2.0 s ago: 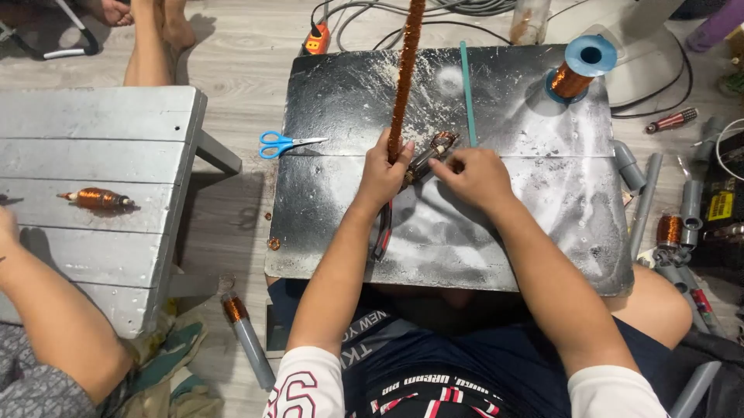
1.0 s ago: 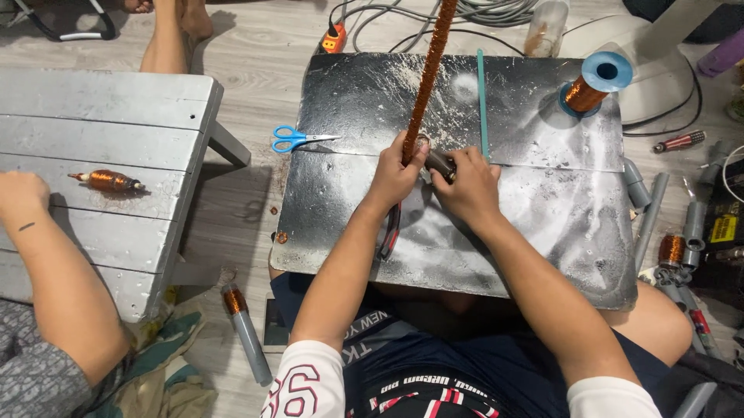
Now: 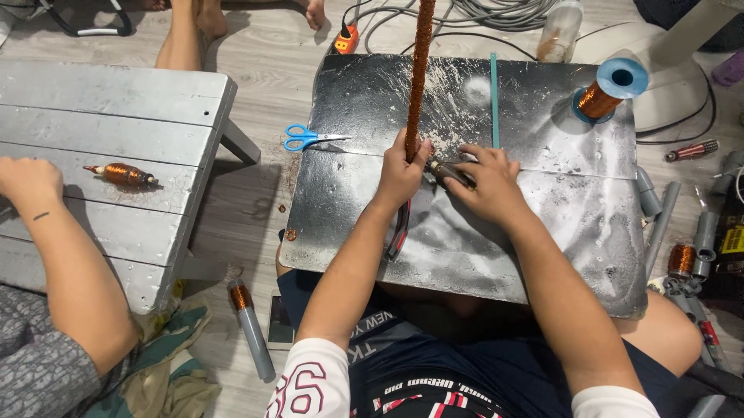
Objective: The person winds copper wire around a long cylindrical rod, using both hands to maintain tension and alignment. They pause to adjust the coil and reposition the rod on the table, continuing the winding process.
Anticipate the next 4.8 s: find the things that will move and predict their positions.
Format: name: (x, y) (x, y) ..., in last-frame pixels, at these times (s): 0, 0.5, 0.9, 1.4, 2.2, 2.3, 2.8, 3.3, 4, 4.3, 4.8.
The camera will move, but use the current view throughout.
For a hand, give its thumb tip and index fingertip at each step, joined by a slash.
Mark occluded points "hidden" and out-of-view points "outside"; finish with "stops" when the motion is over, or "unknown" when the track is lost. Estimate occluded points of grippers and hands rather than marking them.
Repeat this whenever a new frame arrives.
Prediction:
long rod wrapped in copper wire: (420, 67) (420, 71) (430, 71) (435, 72) (433, 71) (433, 71) (433, 69) (425, 69) (401, 64) (403, 65) (445, 58)
dark bare motor armature: (450, 174) (477, 157) (481, 156) (480, 155) (481, 155) (481, 154) (480, 154) (479, 153) (461, 154) (451, 155) (446, 162)
left hand: (430, 140)/(420, 154) (430, 139)/(421, 153) (432, 140)/(424, 153) (432, 141)/(425, 154) (433, 140)/(426, 149) (433, 140)/(426, 149) (433, 140)/(426, 150) (429, 140)/(422, 149) (413, 137)/(411, 140) (408, 138)/(412, 137) (424, 146)/(426, 138)
right hand: (447, 182)/(453, 170) (471, 172)/(484, 154) (471, 162)/(487, 148) (469, 161)/(483, 144) (471, 161)/(484, 144) (470, 162)/(483, 144) (470, 161)/(482, 143) (467, 161)/(480, 142) (440, 152)/(431, 134) (439, 155)/(436, 137) (433, 164)/(436, 159)

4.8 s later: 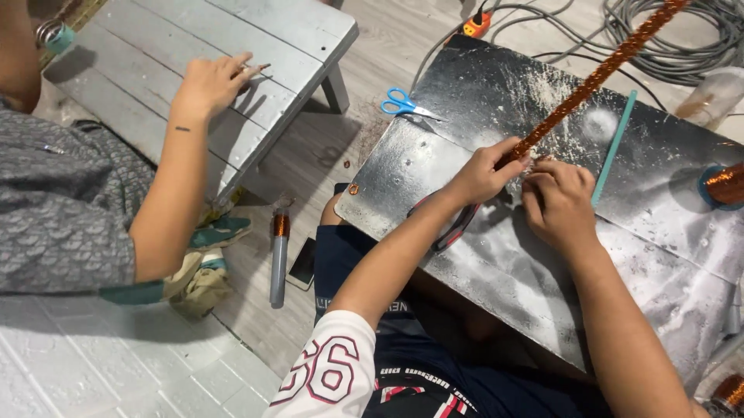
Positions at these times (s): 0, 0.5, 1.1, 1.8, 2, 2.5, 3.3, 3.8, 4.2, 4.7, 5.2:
long rod wrapped in copper wire: (593, 81) (624, 94) (622, 89) (620, 90) (621, 88) (622, 95) (617, 85) (608, 84) (619, 102) (630, 105) (585, 76)
dark bare motor armature: (537, 188) (568, 191) (568, 193) (572, 198) (572, 195) (574, 194) (577, 194) (581, 189) (599, 190) (580, 195) (578, 222)
left hand: (524, 163)/(530, 156) (535, 163)/(538, 154) (531, 167)/(535, 147) (529, 171)/(536, 158) (529, 169)/(537, 159) (529, 169)/(535, 162) (528, 168)/(536, 162) (529, 167)/(535, 155) (528, 170)/(537, 162) (540, 172)/(544, 162) (523, 144)/(524, 158)
right hand: (523, 185)/(528, 181) (530, 180)/(532, 177) (534, 180)/(539, 174) (556, 205)/(562, 184) (553, 197)/(566, 184) (557, 189)/(568, 181) (564, 186)/(570, 180) (580, 179)/(582, 175) (607, 176)/(610, 182) (562, 197)/(586, 185) (575, 203)/(602, 216)

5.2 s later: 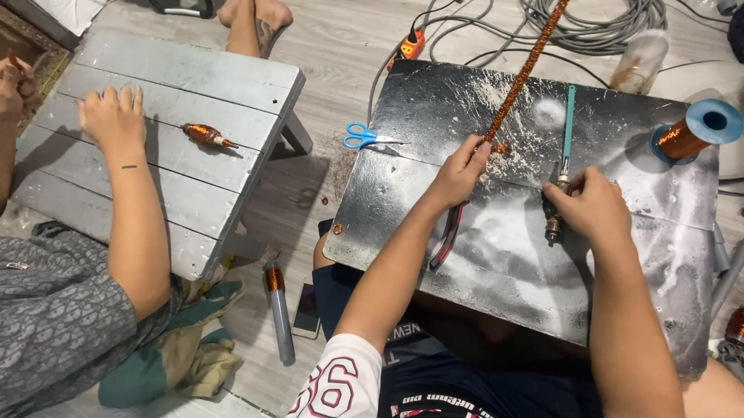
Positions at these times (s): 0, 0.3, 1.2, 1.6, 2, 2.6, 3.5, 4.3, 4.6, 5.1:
long rod wrapped in copper wire: (523, 74) (557, 82) (542, 78) (542, 75) (545, 81) (555, 88) (553, 86) (543, 84) (541, 84) (534, 83)
dark bare motor armature: (555, 207) (554, 204) (485, 200) stops
small loose copper wire coil: (501, 149) hidden hidden hidden hidden hidden (533, 197) hidden hidden hidden
left hand: (486, 146)/(490, 157) (501, 158)/(500, 158) (495, 158)/(493, 155) (495, 157)/(494, 156) (497, 160)/(494, 157) (498, 168)/(499, 160) (503, 166)/(501, 164) (501, 165)/(495, 159) (497, 163)/(493, 160) (497, 161)/(493, 157)
right hand: (548, 187)/(575, 193) (543, 184)/(576, 170) outside/(679, 85) (739, 146)/(651, 85) (705, 152)/(633, 101) (613, 149)/(604, 141) (507, 188)/(525, 203) (514, 184)/(523, 193) (519, 185)/(525, 186) (531, 181)/(530, 183)

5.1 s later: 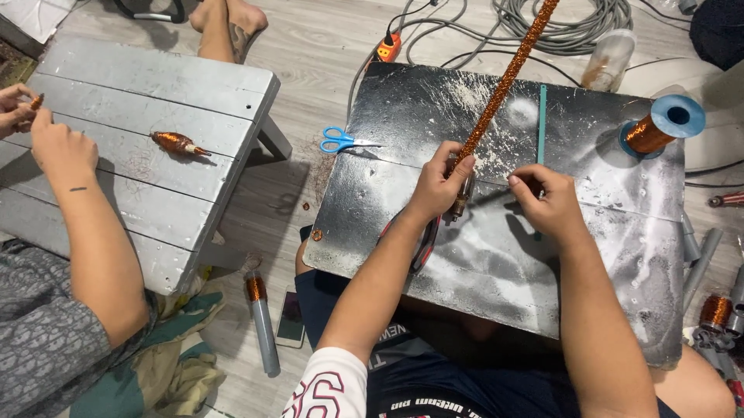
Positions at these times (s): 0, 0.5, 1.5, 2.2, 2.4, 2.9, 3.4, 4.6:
long rod wrapped in copper wire: (506, 82) (498, 95) (509, 89) (525, 92) (530, 104) (521, 98) (504, 104) (526, 108)
small loose copper wire coil: hidden hidden hidden hidden hidden (507, 190) (500, 183) (488, 175)
right hand: (508, 178)/(507, 181) (498, 184)/(499, 188) (497, 181)/(496, 187) (493, 182)/(497, 186) (491, 181)/(495, 185) (490, 182)/(491, 178) (482, 189)/(489, 169) (496, 172)/(496, 167)

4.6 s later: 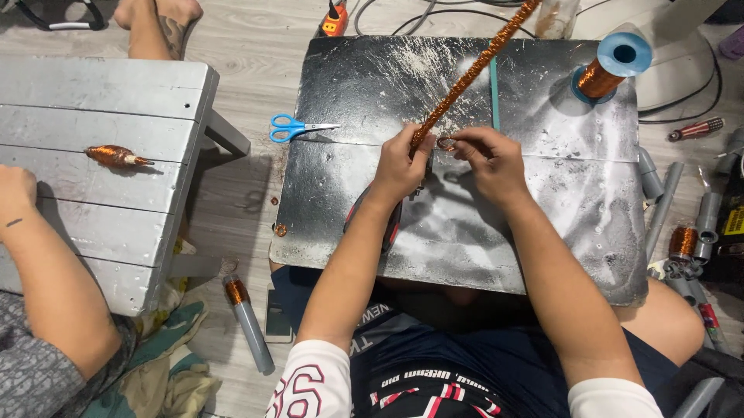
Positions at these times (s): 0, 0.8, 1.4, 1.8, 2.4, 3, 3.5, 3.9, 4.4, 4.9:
long rod wrapped in copper wire: (477, 67) (510, 66) (515, 78) (507, 66) (505, 75) (508, 81) (514, 88) (506, 87) (511, 87) (512, 91)
small loose copper wire coil: (448, 144) (462, 143) (469, 140) (461, 145) (454, 155) (450, 160) (458, 153) (455, 149) (450, 153) (447, 155)
left hand: (435, 136)/(434, 140) (443, 136)/(440, 140) (449, 140)/(437, 148) (451, 138)/(436, 143) (446, 138)/(433, 147) (448, 143)/(433, 149) (448, 150)/(434, 150) stops
right hand: (456, 140)/(454, 135) (465, 144)/(462, 127) (480, 127)/(484, 109) (464, 134)/(462, 127) (456, 144)/(455, 137) (455, 154)/(450, 147) (462, 158)/(462, 147) (464, 148)/(461, 138) (458, 148)/(454, 141) (454, 149)/(458, 146)

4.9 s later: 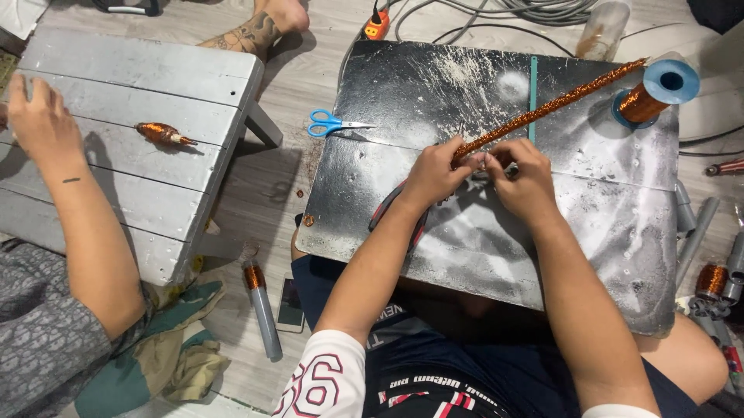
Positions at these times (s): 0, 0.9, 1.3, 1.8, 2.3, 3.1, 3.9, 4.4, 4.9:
long rod wrapped in copper wire: (550, 107) (536, 104) (517, 116) (520, 115) (525, 119) (484, 98) (479, 93) (470, 90) (437, 80)
small loose copper wire coil: (477, 164) (501, 160) (495, 166) (504, 150) (520, 151) (500, 143) (493, 152) (497, 129) (497, 129)
left hand: (478, 157)/(465, 162) (476, 153)/(466, 160) (472, 155)/(466, 157) (474, 157)/(472, 150) (464, 162)/(478, 147) (468, 144)/(468, 146) (470, 143)/(471, 145) (464, 137)/(466, 144) (450, 128)/(455, 131)
right hand: (484, 158)/(489, 156) (490, 162)/(484, 151) (483, 165)/(481, 162) (503, 154)/(504, 149) (517, 142)/(513, 132) (490, 153)/(484, 147) (484, 168)/(473, 136) (553, 132)/(558, 122) (543, 142)/(547, 115)

